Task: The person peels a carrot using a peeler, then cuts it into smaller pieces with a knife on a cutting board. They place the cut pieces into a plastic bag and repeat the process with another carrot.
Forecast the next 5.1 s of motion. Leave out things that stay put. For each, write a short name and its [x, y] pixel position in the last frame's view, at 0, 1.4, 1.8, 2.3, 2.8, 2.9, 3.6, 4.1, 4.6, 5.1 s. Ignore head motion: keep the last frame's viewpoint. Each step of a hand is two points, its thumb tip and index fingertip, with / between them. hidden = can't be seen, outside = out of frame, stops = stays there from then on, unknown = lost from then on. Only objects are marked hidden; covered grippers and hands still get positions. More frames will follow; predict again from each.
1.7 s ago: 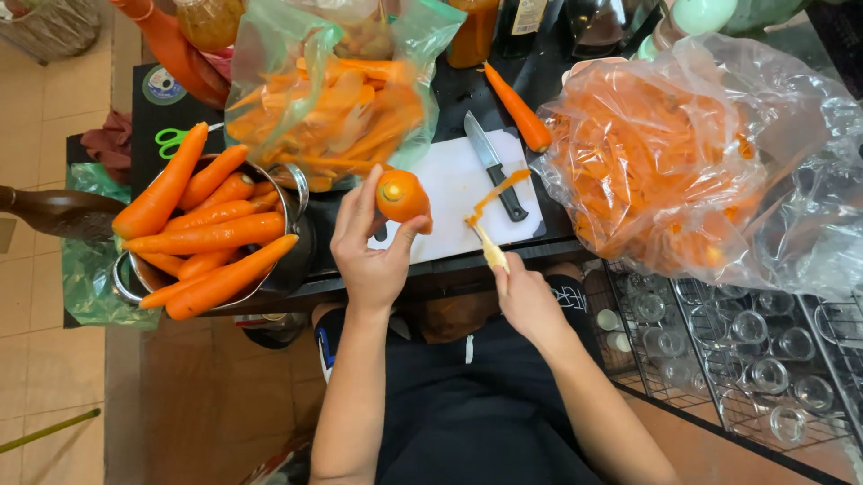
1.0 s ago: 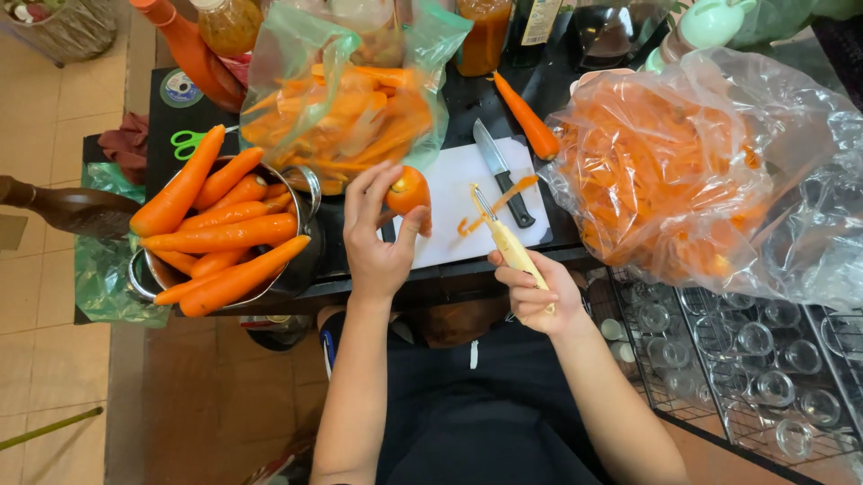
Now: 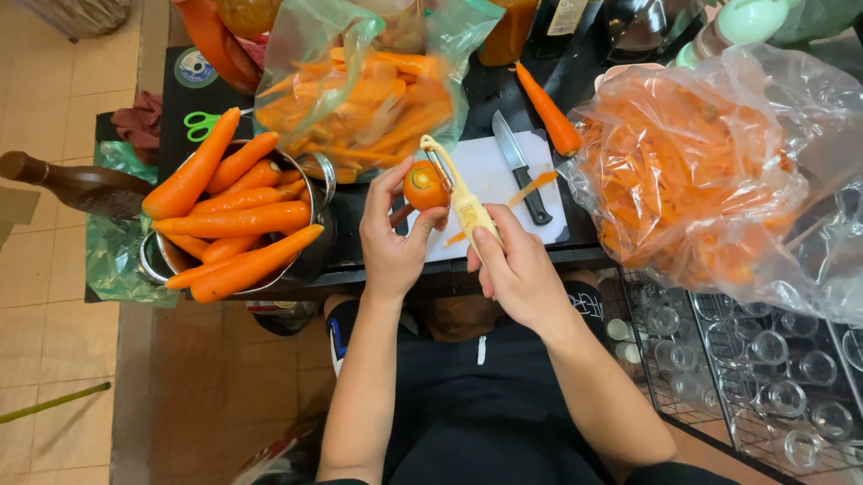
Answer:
thick orange carrot: [426, 187] [451, 193] [459, 213] [432, 205] [427, 204] [424, 204] [403, 207] [418, 189] [411, 186] [416, 193]
cream vegetable peeler: [462, 201] [572, 249] [569, 236] [492, 223] [466, 214] [466, 213] [472, 240] [525, 224] [550, 188] [470, 208]
left hand: [445, 204]/[410, 158] [472, 217]/[436, 174] [475, 238]/[442, 192] [446, 228]/[421, 178] [442, 225]/[413, 180] [439, 223]/[409, 178] [405, 218]/[371, 179] [421, 205]/[389, 158] [434, 204]/[395, 163] [428, 210]/[399, 163]
right hand: [480, 229]/[470, 215] [577, 273]/[560, 256] [566, 263]/[559, 246] [509, 253]/[493, 230] [479, 244]/[470, 228] [474, 243]/[464, 231] [479, 255]/[487, 252] [526, 241]/[530, 228] [554, 220]/[564, 179] [490, 240]/[474, 230]

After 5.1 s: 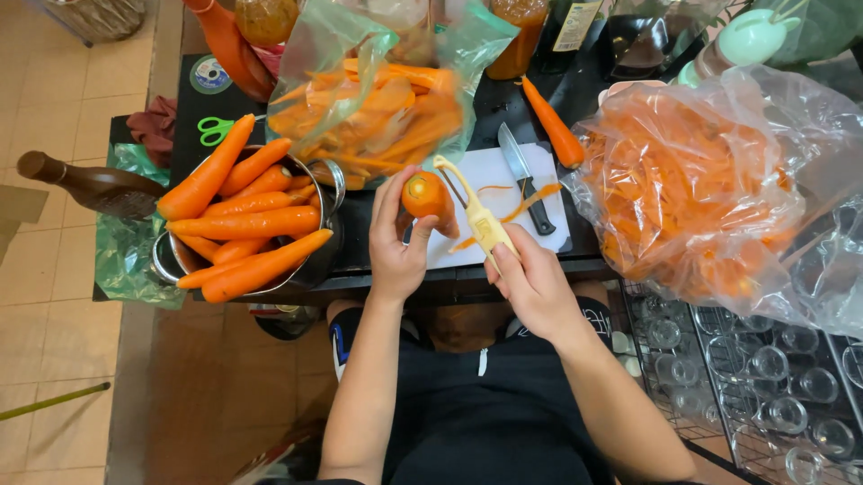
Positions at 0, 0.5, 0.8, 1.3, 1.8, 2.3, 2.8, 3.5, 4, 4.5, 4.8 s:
thick orange carrot: [427, 199] [421, 200] [427, 200] [418, 198] [405, 200] [417, 200] [421, 201] [410, 208] [400, 206] [411, 211] [418, 211]
cream vegetable peeler: [479, 216] [458, 214] [465, 214] [460, 237] [466, 243] [535, 224] [471, 218] [454, 240] [497, 246] [520, 208] [474, 216]
left hand: [439, 216]/[412, 171] [445, 218]/[405, 173] [451, 220]/[411, 178] [441, 216]/[398, 179] [420, 212]/[373, 177] [421, 211]/[393, 172] [426, 217]/[401, 173] [419, 221]/[389, 183] [402, 220]/[374, 177] [420, 226]/[391, 181] [431, 229]/[404, 186]
right hand: [497, 247]/[481, 237] [475, 245]/[469, 226] [473, 249]/[464, 230] [470, 256]/[458, 255] [476, 257]/[484, 265] [542, 247]/[550, 227] [491, 249]/[475, 245] [466, 255]/[457, 264] [504, 265]/[512, 258] [528, 236]/[535, 205] [497, 248]/[483, 241]

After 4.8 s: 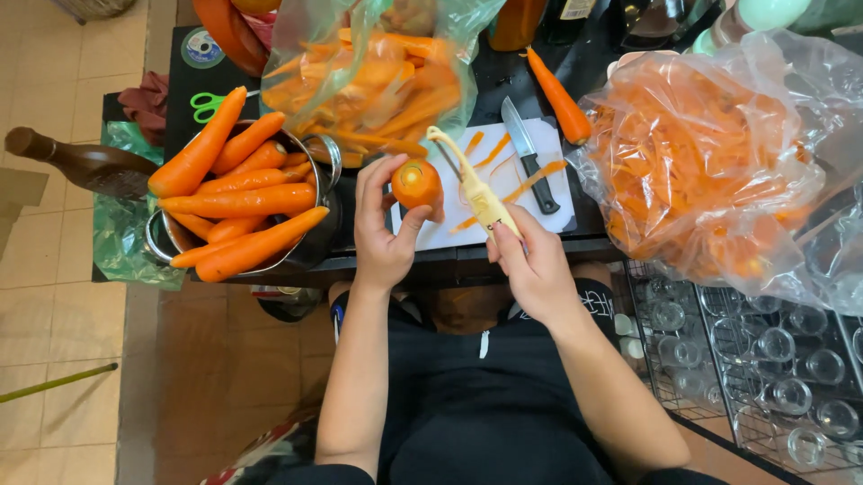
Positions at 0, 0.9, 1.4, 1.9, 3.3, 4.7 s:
thick orange carrot: [418, 186] [408, 191] [404, 187] [405, 185] [389, 188] [399, 180]
cream vegetable peeler: [476, 191] [469, 234] [537, 204] [478, 203] [463, 220] [466, 202]
left hand: [431, 205]/[402, 161] [420, 208]/[386, 164] [408, 201]/[382, 157] [417, 204]/[389, 161] [392, 203]/[350, 176] [418, 196]/[380, 150]
right hand: [499, 224]/[485, 218] [477, 250]/[480, 249] [549, 235]/[552, 204] [506, 236]/[489, 226] [469, 246]/[468, 249] [484, 239]/[468, 233]

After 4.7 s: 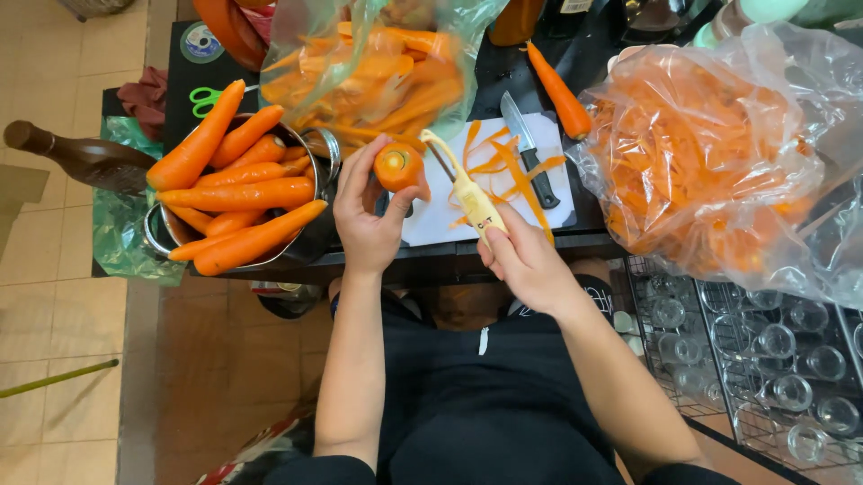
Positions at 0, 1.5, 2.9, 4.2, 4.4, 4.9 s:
thick orange carrot: [401, 170] [387, 180] [417, 177] [404, 178] stops
cream vegetable peeler: [468, 193] [463, 218] [457, 190] [531, 190] [542, 179] [548, 155]
left hand: [420, 186]/[382, 139] [409, 195]/[362, 158] [436, 197]/[402, 158] [425, 198]/[402, 162] [414, 197]/[379, 154] [417, 200]/[386, 157]
right hand: [487, 230]/[470, 224] [475, 238]/[480, 238] [474, 222]/[474, 208] [549, 223]/[553, 188] [564, 213]/[567, 177] [561, 198]/[556, 181]

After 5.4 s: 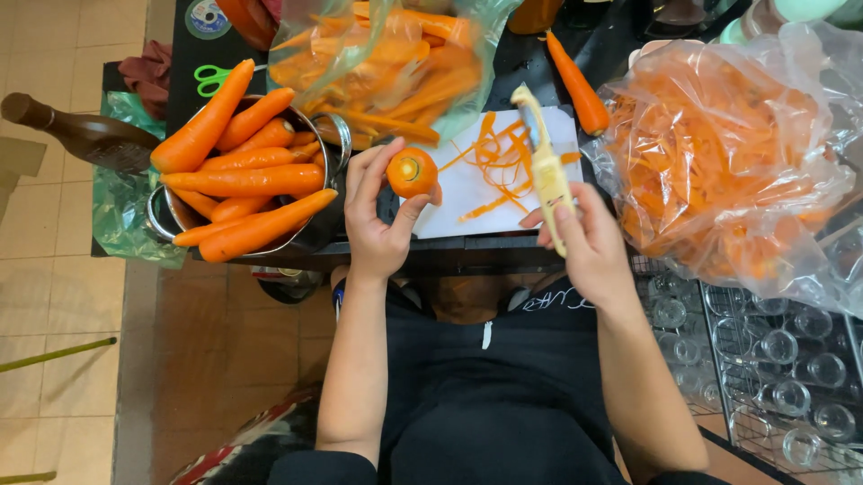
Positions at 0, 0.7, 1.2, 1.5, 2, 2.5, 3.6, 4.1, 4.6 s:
thick orange carrot: [413, 174] [413, 173] [402, 174] [394, 172] [417, 171] [417, 166] [426, 171] [418, 177] [406, 174]
cream vegetable peeler: [545, 166] [456, 182] [469, 217] [503, 213] [559, 182] [554, 162] [467, 179] [476, 210] [507, 207]
left hand: [430, 192]/[398, 146] [438, 192]/[400, 146] [422, 190]/[381, 146] [410, 185]/[369, 142] [430, 183]/[404, 147] [431, 182]/[402, 138] [447, 189]/[407, 149] [442, 198]/[398, 158] [415, 191]/[373, 149]
right hand: [563, 202]/[560, 182] [480, 222]/[481, 186] [480, 235]/[482, 217] [510, 235]/[514, 215] [573, 216]/[579, 176] [580, 199]/[564, 191] [494, 215]/[500, 183] [488, 225]/[490, 212] [520, 227]/[523, 208]

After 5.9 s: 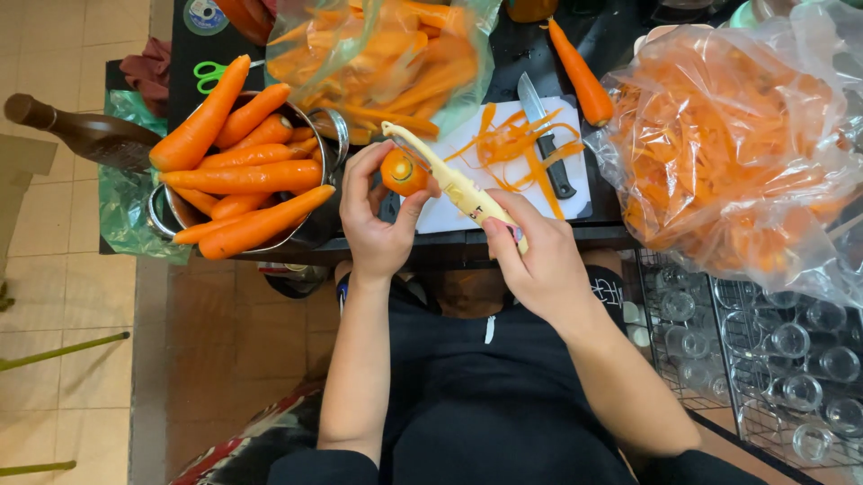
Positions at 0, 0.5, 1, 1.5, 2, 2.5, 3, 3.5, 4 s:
cream vegetable peeler: [454, 185] [456, 182] [471, 207] [517, 203] [544, 180] [454, 194] [458, 185] [474, 215] [518, 192]
left hand: [429, 188]/[388, 145] [434, 188]/[394, 147] [426, 189]/[382, 149] [417, 186]/[375, 142] [437, 189]/[402, 144] [434, 186]/[395, 140] [438, 184]/[398, 138] [409, 187]/[363, 142] [406, 182]/[359, 138]
right hand: [491, 223]/[485, 198] [481, 222]/[483, 194] [485, 226]/[486, 215] [527, 224]/[533, 206] [563, 218]/[559, 202] [485, 243]/[483, 213] [479, 234]/[486, 198] [486, 237]/[487, 221] [534, 220]/[535, 192]

